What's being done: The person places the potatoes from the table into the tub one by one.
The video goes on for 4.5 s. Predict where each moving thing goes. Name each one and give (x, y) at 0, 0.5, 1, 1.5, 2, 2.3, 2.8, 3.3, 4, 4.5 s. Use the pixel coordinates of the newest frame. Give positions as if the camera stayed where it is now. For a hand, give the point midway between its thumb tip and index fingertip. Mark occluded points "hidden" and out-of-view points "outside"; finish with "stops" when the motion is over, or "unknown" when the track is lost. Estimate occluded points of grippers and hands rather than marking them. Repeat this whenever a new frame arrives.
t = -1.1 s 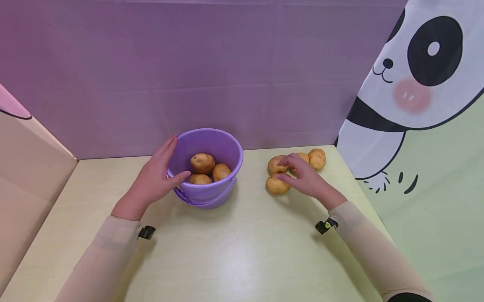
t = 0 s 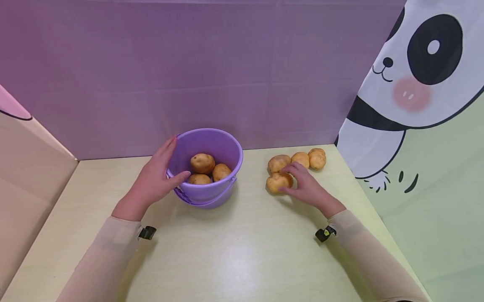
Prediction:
oblong yellow potato: (278, 183) (278, 183) (277, 183) (277, 183) (277, 180) (276, 178) (275, 173) (272, 162) (263, 148) (250, 144)
right hand: (272, 181) (270, 184) (269, 185) (269, 184) (268, 182) (268, 179) (265, 174) (263, 163) (254, 150) (240, 147)

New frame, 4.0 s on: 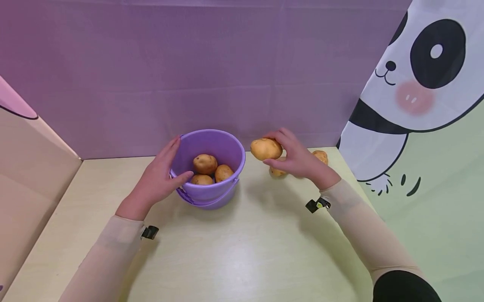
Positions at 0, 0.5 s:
oblong yellow potato: (266, 149) (253, 145)
right hand: (257, 151) (243, 148)

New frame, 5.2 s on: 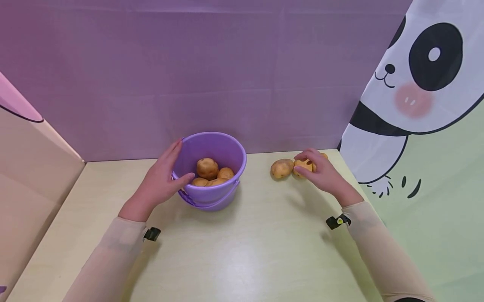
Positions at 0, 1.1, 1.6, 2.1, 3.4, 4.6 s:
rough golden potato: (323, 158) (323, 158) (323, 158) (319, 163) (324, 161) (301, 156)
right hand: (286, 165) (309, 162) (311, 160) (308, 160) (311, 160) (285, 156)

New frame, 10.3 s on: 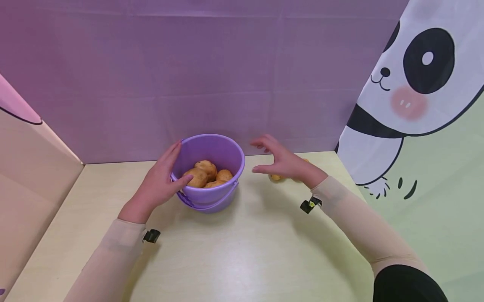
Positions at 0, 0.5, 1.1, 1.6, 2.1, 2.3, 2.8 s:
smooth oval yellow potato: (305, 161) (305, 161) (305, 161) (305, 161) (305, 161) (305, 161) (295, 163)
right hand: (244, 158) (266, 161) (281, 163) (287, 163) stops

